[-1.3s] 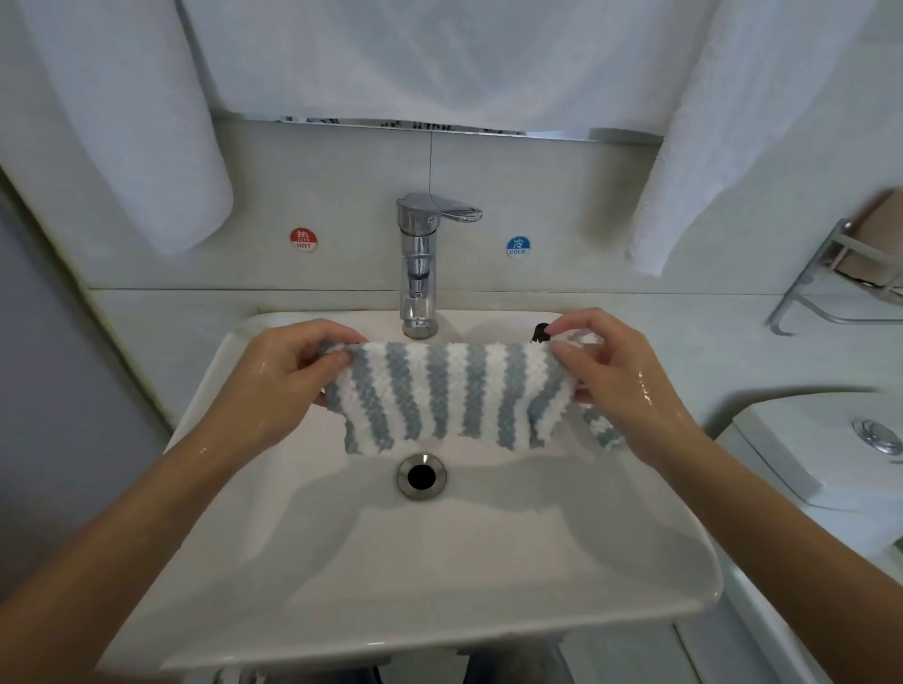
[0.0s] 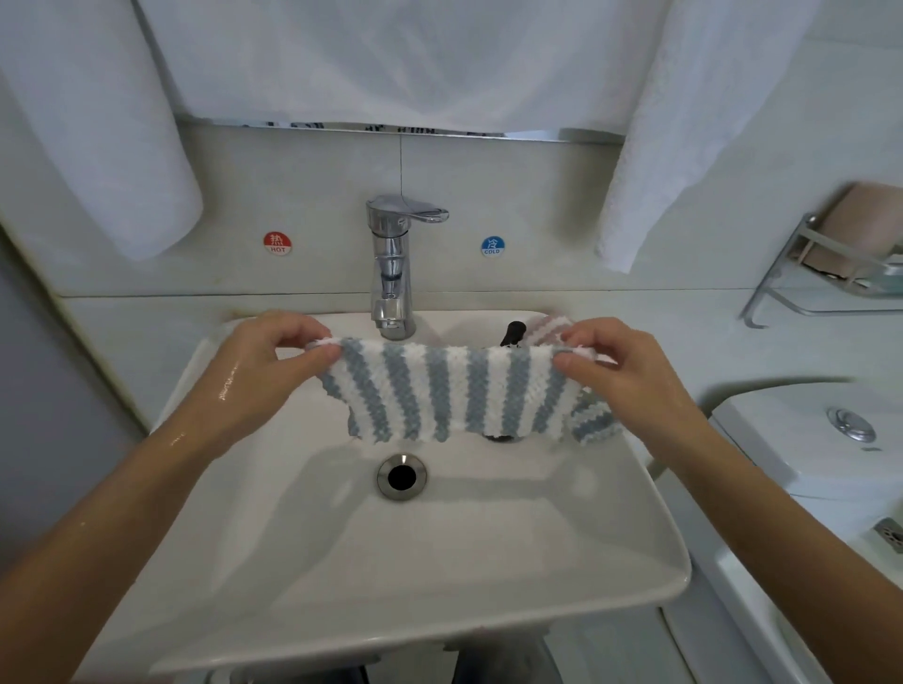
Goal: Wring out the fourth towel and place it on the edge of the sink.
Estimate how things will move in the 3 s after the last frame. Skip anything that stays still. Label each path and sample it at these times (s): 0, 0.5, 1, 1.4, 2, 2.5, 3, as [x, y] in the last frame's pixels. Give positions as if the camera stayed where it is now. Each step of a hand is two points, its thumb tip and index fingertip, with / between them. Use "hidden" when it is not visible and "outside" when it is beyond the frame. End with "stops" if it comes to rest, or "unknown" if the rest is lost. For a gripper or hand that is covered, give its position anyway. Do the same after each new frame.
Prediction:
blue and white striped towel: [451, 391] [486, 409] [510, 423] [522, 405] [602, 420] [613, 414] [613, 414]
left hand: [333, 340]/[335, 349] [371, 337]/[384, 386] [460, 372]/[468, 401] [518, 425]/[542, 398] [556, 384]/[569, 389] [577, 376]/[570, 374] [638, 444]/[601, 366]
right hand: [554, 356]/[564, 360] [587, 354]/[592, 373] [538, 371]/[543, 382] [505, 406]/[521, 390] [634, 374]/[618, 387] [648, 369]/[637, 369] [612, 411]/[614, 364]

